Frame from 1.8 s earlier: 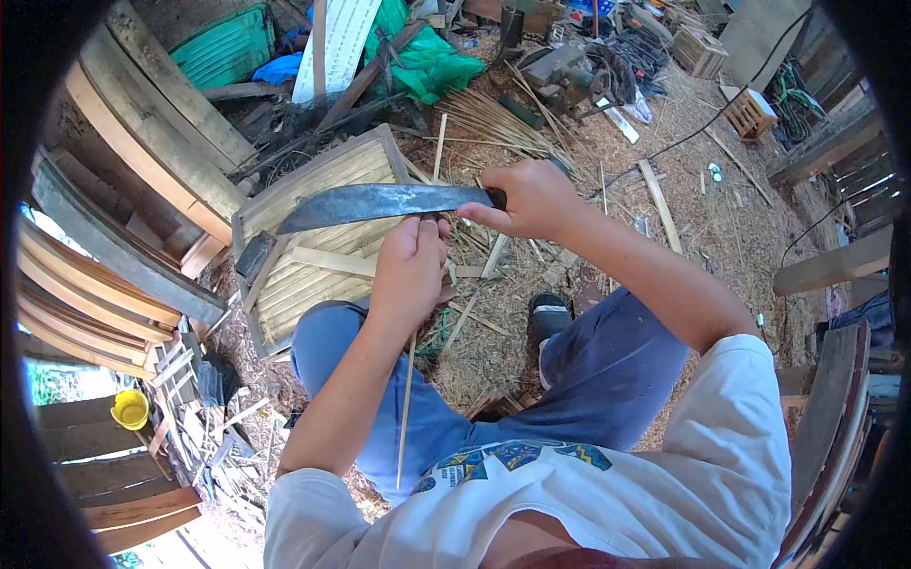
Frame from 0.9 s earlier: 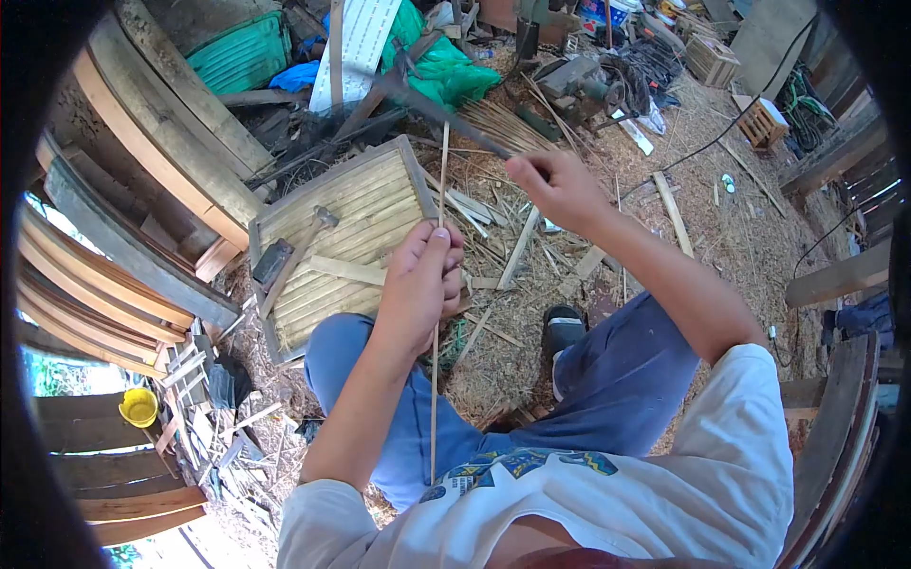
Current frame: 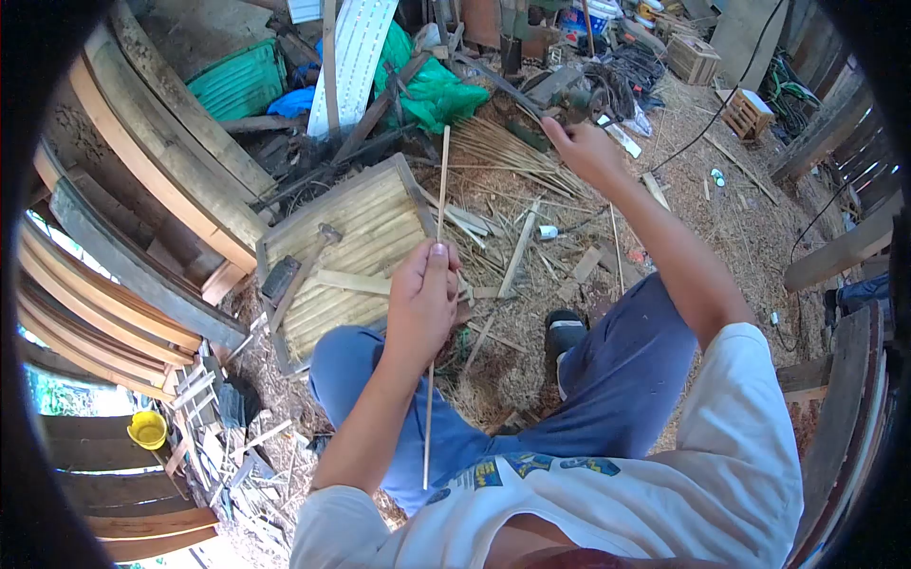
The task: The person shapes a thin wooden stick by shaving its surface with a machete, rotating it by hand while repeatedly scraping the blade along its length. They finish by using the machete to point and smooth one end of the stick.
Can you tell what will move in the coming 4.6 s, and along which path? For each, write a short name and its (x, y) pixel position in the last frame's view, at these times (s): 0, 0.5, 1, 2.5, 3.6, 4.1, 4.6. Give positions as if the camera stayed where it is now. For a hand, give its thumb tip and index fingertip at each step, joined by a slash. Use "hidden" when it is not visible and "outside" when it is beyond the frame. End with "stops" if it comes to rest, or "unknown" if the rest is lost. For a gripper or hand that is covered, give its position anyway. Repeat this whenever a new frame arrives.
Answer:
machete with black handle: (520, 98) (428, 215) (528, 107) (492, 163) (449, 199) (546, 96) (462, 217)
thin wooden stick: (433, 299) (434, 296) (446, 298) (480, 293) (459, 290) (474, 300) (468, 290)
left hand: (439, 247)/(453, 264) (433, 240)/(442, 246) (443, 242)/(455, 262) (487, 229)/(498, 241) (462, 226)/(476, 243) (486, 237)/(498, 260) (474, 226)/(484, 242)
right hand: (543, 131)/(567, 155) (482, 228)/(509, 210) (544, 131)/(565, 155) (540, 195)/(561, 197) (502, 217)/(528, 204) (566, 126)/(580, 149) (507, 232)/(540, 214)

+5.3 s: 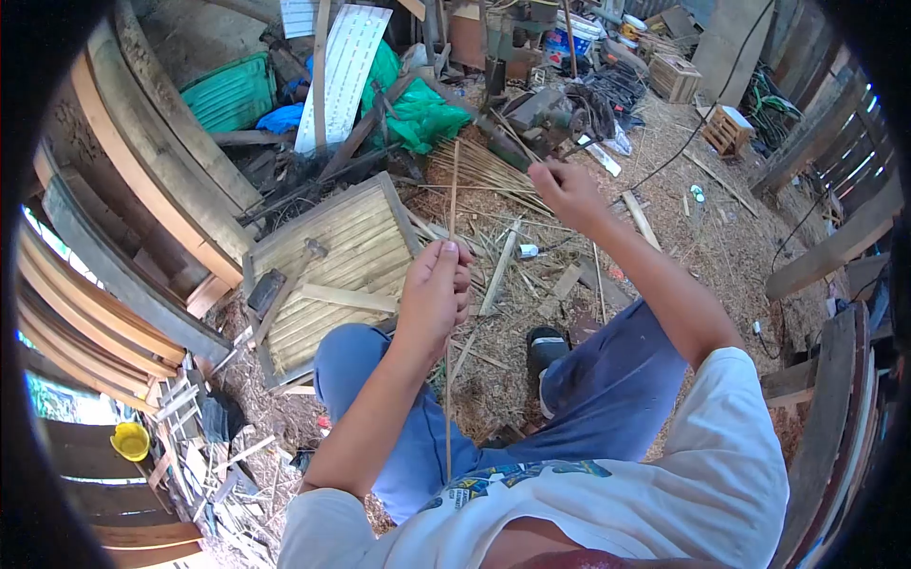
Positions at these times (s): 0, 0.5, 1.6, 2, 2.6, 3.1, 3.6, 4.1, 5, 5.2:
machete with black handle: (530, 154) (455, 213) (511, 134) (462, 176) (513, 124) (465, 192) (456, 204) (455, 207) (427, 218) (447, 177)
thin wooden stick: (450, 304) (444, 310) (463, 312) (451, 303) (448, 308) (447, 314) (451, 306) (436, 322) (424, 311) (422, 326)
left hand: (454, 243)/(465, 259) (450, 249)/(463, 268) (467, 251)/(482, 268) (447, 236)/(459, 248) (447, 238)/(459, 254) (454, 251)/(463, 261) (449, 241)/(462, 256) (433, 237)/(448, 253) (426, 241)/(434, 257) (422, 238)/(430, 254)
right hand: (528, 170)/(538, 190) (494, 228)/(515, 213) (530, 162)/(554, 183) (501, 207)/(525, 206) (537, 149)/(549, 173) (498, 211)/(524, 202) (501, 224)/(530, 219) (487, 224)/(520, 216) (466, 235)/(493, 213) (479, 203)/(505, 201)

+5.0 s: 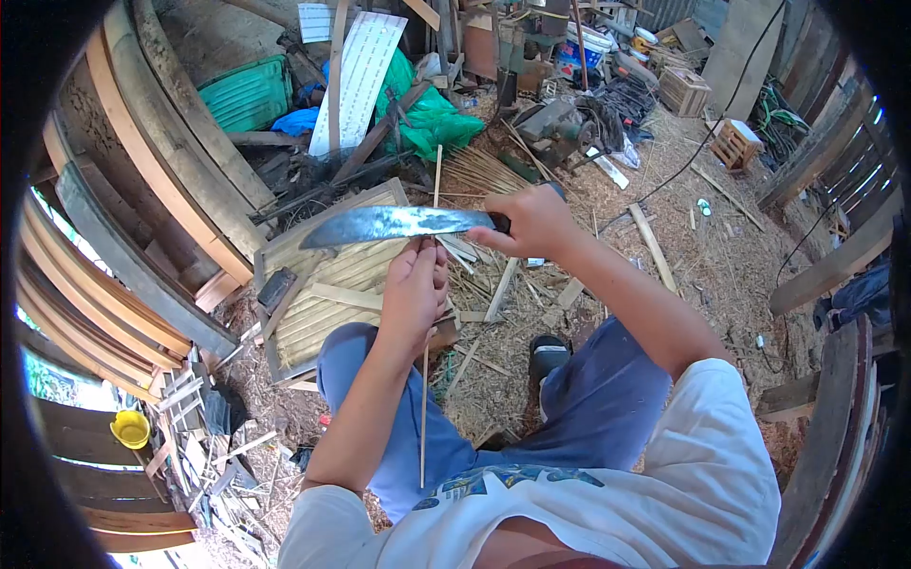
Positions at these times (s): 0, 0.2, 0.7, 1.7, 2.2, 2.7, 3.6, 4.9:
machete with black handle: (434, 222) (455, 184) (538, 148) (488, 146) (507, 133) (432, 246) (433, 236) (448, 234)
thin wooden stick: (428, 310) (426, 324) (446, 323) (437, 313) (448, 317) (427, 313) (423, 309) (431, 310)
left hand: (432, 243)/(440, 258) (429, 241)/(436, 256) (449, 257)/(456, 279) (438, 244)/(449, 262) (455, 259)/(462, 280) (428, 251)/(437, 269) (423, 249)/(436, 265) (433, 246)/(448, 260)
right hand: (471, 240)/(498, 220) (485, 210)/(511, 209) (542, 152)/(560, 175) (521, 174)/(535, 186) (520, 160)/(543, 187) (470, 258)/(494, 238) (470, 244)/(501, 231) (486, 243)/(517, 226)

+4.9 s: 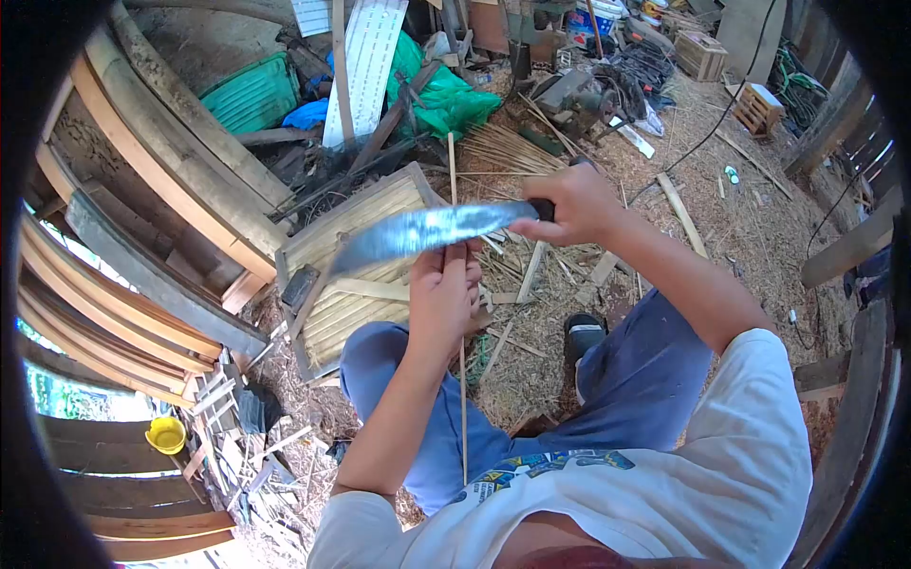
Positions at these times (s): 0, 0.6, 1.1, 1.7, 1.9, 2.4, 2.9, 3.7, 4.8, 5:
machete with black handle: (473, 220) (484, 161) (525, 104) (529, 110) (498, 125) (508, 112) (454, 236) (454, 223) (504, 125) (447, 215)
thin wooden stick: (460, 304) (467, 304) (480, 312) (483, 314) (467, 307) (479, 312) (464, 301) (461, 308) (451, 307) (448, 304)
left hand: (457, 236)/(474, 249) (462, 238)/(484, 250) (483, 246)/(502, 266) (487, 253)/(503, 273) (459, 237)/(486, 247) (480, 249)/(499, 269) (460, 242)/(474, 252) (459, 242)/(474, 258) (450, 242)/(467, 252) (445, 238)/(463, 251)
right hand: (514, 228)/(546, 208) (530, 186)/(553, 182) (551, 132)/(569, 155) (548, 128)/(571, 157) (537, 152)/(553, 160) (535, 142)/(561, 162) (501, 240)/(527, 217) (500, 233)/(529, 211) (532, 151)/(546, 167) (496, 228)/(519, 215)

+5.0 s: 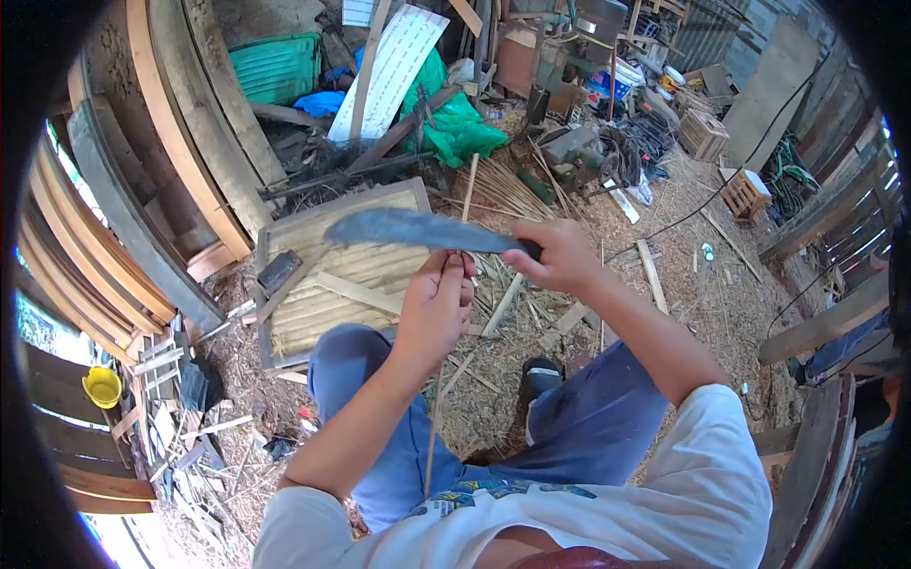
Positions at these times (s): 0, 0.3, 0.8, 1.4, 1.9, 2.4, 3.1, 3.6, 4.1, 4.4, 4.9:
machete with black handle: (458, 235) (501, 161) (545, 155) (573, 193) (615, 198) (666, 189) (664, 187) (655, 184) (587, 186) (512, 181) (450, 199)
thin wooden stick: (447, 319) (442, 329) (406, 122) (437, 161) (463, 188) (522, 184) (595, 204) (590, 205) (537, 132) (545, 136) (533, 123)
left hand: (457, 256)/(471, 272) (458, 264)/(468, 284) (402, 125)/(413, 124) (465, 170)/(458, 164) (494, 192)/(488, 189) (442, 158)/(460, 164) (483, 248)/(486, 263) (482, 243)/(478, 267) (465, 205)/(465, 223) (467, 210)/(476, 226) (480, 219)/(482, 230)
right hand: (503, 257)/(524, 250) (523, 194)/(537, 216) (552, 182)/(540, 234) (547, 220)/(539, 239) (585, 200)/(577, 216) (636, 182)/(631, 195) (633, 186)/(625, 193) (621, 191)/(614, 198) (586, 199)/(573, 234) (540, 230)/(544, 254) (500, 239)/(536, 225)

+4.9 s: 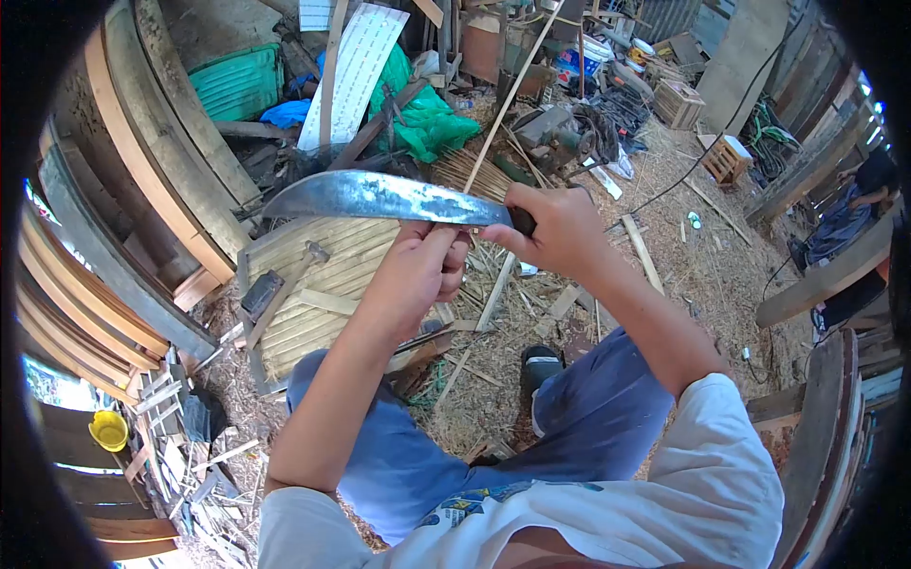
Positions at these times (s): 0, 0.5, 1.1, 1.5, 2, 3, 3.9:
machete with black handle: (424, 202) (470, 151) (493, 165) (548, 182) (564, 187) (552, 215) (554, 236)
thin wooden stick: (504, 111) (497, 139) (474, 189) (504, 245) (525, 232) (529, 235) (462, 209)
left hand: (458, 220)/(462, 232) (471, 232)/(481, 245) (475, 241)/(486, 251) (501, 274)/(507, 279) (478, 253)/(491, 226) (524, 256)/(532, 243) (397, 132)/(377, 94)
right hand: (482, 239)/(518, 219) (502, 181)/(530, 188) (505, 206)/(514, 234) (527, 195)/(525, 207) (540, 198)/(546, 210) (530, 222)/(531, 231) (545, 247)/(556, 266)

